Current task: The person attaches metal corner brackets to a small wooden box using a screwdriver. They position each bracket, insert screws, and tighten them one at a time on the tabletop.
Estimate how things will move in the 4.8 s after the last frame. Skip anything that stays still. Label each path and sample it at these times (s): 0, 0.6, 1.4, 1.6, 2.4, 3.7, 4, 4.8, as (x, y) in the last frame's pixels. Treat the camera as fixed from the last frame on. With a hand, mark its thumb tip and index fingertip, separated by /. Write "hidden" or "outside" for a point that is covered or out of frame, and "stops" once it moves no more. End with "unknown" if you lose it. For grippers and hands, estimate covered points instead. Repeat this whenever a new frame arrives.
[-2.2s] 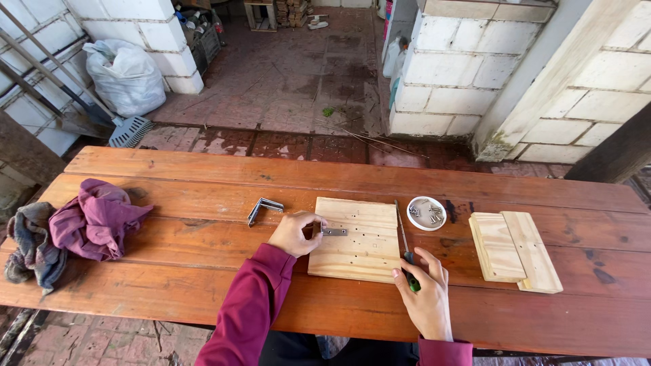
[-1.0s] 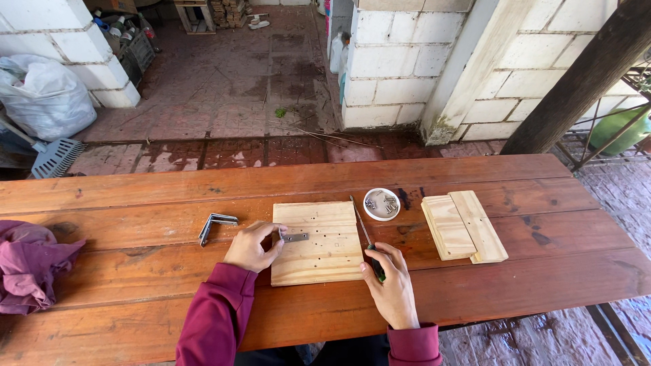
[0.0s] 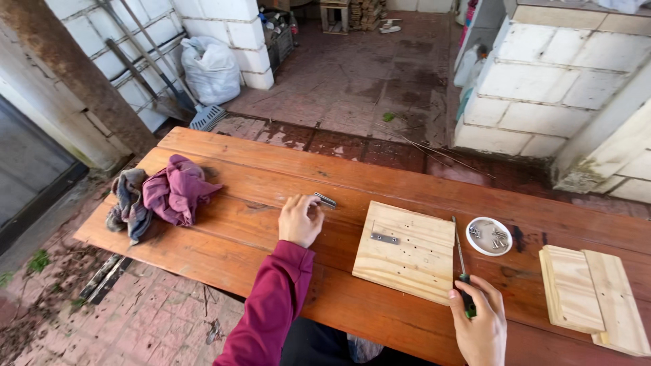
green and black screwdriver: (464, 274) (462, 276) (462, 273) (462, 274) (454, 266) (452, 250) (455, 270) (455, 270)
metal corner bracket: hidden hidden hidden hidden (312, 202) (330, 256) (344, 263) (372, 253)
left hand: (315, 209)/(318, 202) (314, 203)/(321, 193) (312, 213)/(309, 204) (311, 209)/(306, 207) (307, 203)/(304, 205) (314, 236)/(320, 237) (326, 238)/(329, 236) (367, 249)/(365, 246)
right hand: (452, 293)/(456, 284) (451, 293)/(454, 284) (451, 291)/(455, 283) (452, 292)/(456, 284) (453, 290)/(457, 282) (450, 283)/(439, 267) (437, 284)/(437, 270) (406, 298)/(411, 292)

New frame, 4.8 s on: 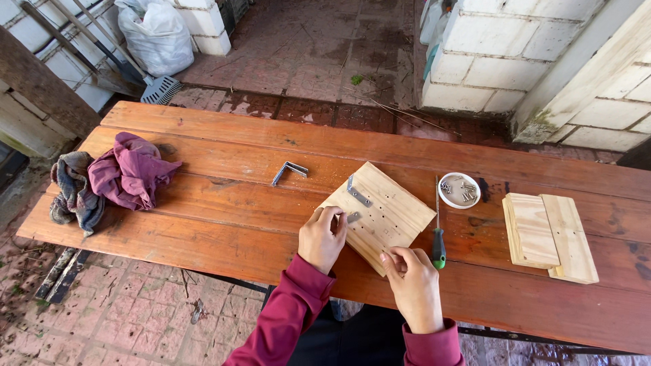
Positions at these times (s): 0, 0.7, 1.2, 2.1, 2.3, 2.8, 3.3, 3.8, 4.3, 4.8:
square wooden board with holes: (376, 216) (373, 218) (373, 218) (367, 216) stops
green and black screwdriver: (437, 228) (437, 228) (447, 239) (441, 221) stops
metal corner bracket: (348, 219) (342, 214) (342, 212) (339, 206) (340, 200) (341, 205) (346, 211) stops
left hand: (344, 215)/(341, 212) (335, 214)/(328, 195) (336, 215)/(330, 205) (333, 207)/(329, 195) (334, 196)/(329, 193) (332, 198)/(331, 196) (343, 207)/(343, 194) (333, 209)/(336, 204) stops
right hand: (384, 258)/(389, 253) (366, 271)/(371, 260) (431, 259)/(444, 248) (389, 265)/(410, 236) (380, 266)/(402, 243) stops

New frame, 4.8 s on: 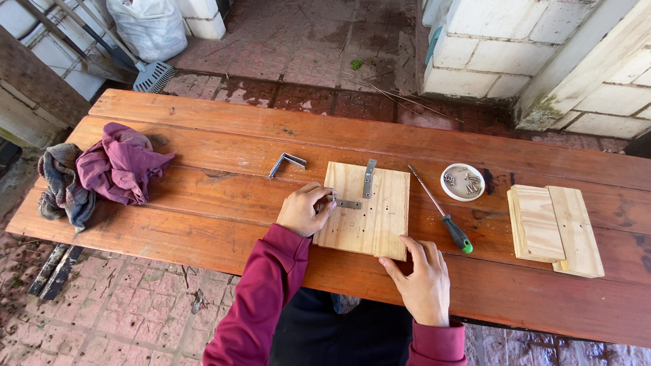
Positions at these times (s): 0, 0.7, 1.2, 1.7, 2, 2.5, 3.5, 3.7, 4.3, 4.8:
small metal screw: hidden hidden hidden hidden hidden hidden (382, 198) (366, 187) (340, 198) (337, 200)
left hand: (332, 203)/(335, 195) (304, 190)/(318, 176) (317, 198)/(325, 188) (319, 199)/(328, 188) (323, 201)/(330, 190) (323, 202)/(329, 191) (321, 201)/(327, 191) (324, 205)/(327, 187) (328, 210)/(332, 184) (331, 207)/(332, 188)
right hand: (383, 261)/(402, 238) (383, 261)/(405, 237) (385, 259)/(405, 238) (453, 198)/(454, 197) (453, 188)/(456, 178) (451, 183)/(455, 177) (385, 202)/(386, 198) (370, 189)/(368, 184) (346, 199)/(343, 197) (340, 205)/(340, 201)

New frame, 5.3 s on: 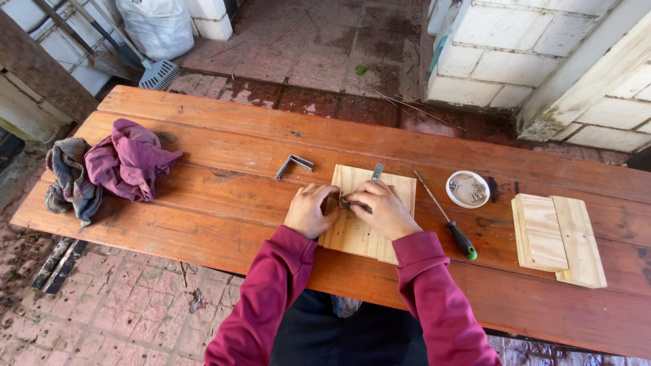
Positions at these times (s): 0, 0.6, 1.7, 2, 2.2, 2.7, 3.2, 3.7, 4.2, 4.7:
right hand: (350, 208)/(350, 201) (351, 207)/(350, 201) (347, 210)/(350, 199) (349, 208)/(350, 203) (346, 209)/(350, 202) (350, 207)/(352, 202) (351, 208)/(351, 204) (352, 201)/(353, 197) (395, 195)/(391, 188) (472, 229)/(480, 219)

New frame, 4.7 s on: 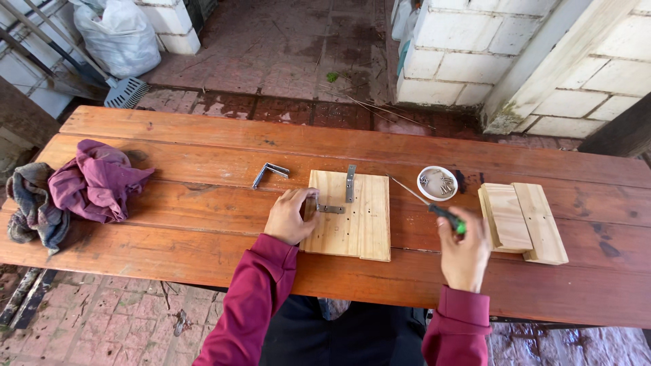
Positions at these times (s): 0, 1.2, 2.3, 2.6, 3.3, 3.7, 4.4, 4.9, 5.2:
green and black screwdriver: (430, 206) (345, 168) (323, 166) (325, 164) (329, 172) (327, 167) (328, 168) (325, 169) (327, 164)
right hand: (444, 219)/(451, 210) (355, 152)/(357, 122) (321, 149)/(316, 128) (327, 139)/(312, 114) (311, 160)/(317, 148) (327, 144)/(310, 130) (325, 143)/(328, 142) (319, 140)/(324, 137) (317, 138)/(333, 138)

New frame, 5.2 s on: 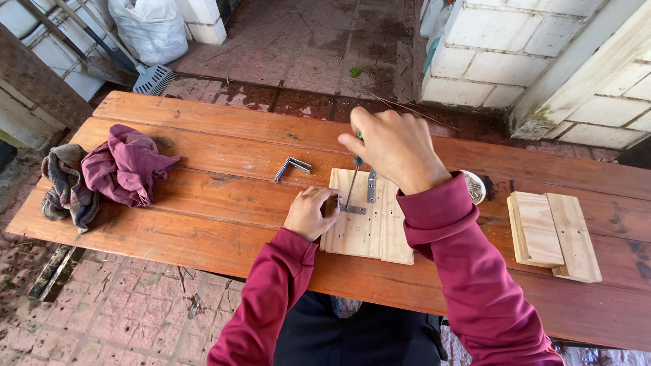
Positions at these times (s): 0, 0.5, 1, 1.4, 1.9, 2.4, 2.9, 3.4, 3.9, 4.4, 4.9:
green and black screwdriver: (357, 163) (349, 171) (354, 170) (353, 171) (348, 172) (361, 167) (355, 167) (349, 171) (351, 172) (348, 175) (346, 166)
right hand: (347, 136)/(364, 136) (333, 149)/(354, 146) (349, 140)/(359, 143) (344, 147)/(355, 143) (338, 151)/(347, 143) (350, 143)/(377, 143) (350, 161)/(351, 146) (343, 157)/(345, 142) (350, 151)/(352, 137) (333, 148)/(351, 141) (337, 156)/(343, 139)

